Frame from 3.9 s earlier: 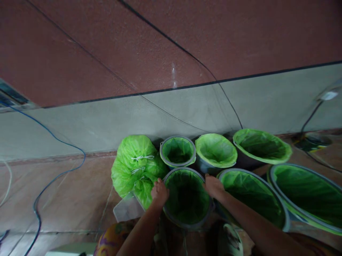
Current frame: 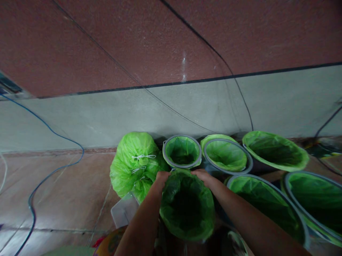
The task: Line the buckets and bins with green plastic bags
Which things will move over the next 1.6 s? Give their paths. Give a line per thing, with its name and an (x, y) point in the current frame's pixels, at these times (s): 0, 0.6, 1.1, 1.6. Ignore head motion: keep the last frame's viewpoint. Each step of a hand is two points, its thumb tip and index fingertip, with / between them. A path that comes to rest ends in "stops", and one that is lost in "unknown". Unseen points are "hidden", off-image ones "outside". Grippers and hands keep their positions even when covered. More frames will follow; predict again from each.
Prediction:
left hand: (170, 175)/(171, 177) (172, 169)/(171, 171) (170, 185)/(168, 174) (167, 184)/(163, 176)
right hand: (191, 173)/(191, 176) (194, 171)/(193, 175) (200, 185)/(200, 180) (225, 167)/(222, 165)

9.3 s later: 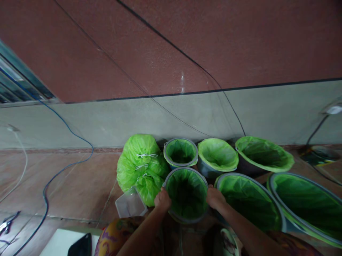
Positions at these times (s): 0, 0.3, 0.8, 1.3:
right hand: (209, 195)/(207, 194) (209, 191)/(207, 189) (209, 189)/(207, 186) (210, 191)/(208, 189)

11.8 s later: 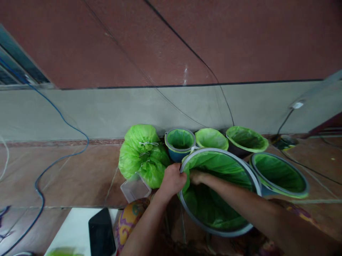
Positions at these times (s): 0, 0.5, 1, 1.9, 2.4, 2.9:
gray plastic rim ring: (220, 192) (210, 193) (216, 198) (199, 181) (202, 192) (210, 203)
small dark bucket: (219, 198) (209, 198) (215, 203) (198, 185) (201, 195) (210, 206)
green plastic liner bag: (216, 193) (209, 195) (214, 197) (199, 180) (202, 192) (210, 203)
left hand: (181, 173)/(183, 174) (180, 174)/(181, 174) (183, 171)/(184, 172) (183, 192)/(178, 183) (172, 195)/(173, 184) unknown

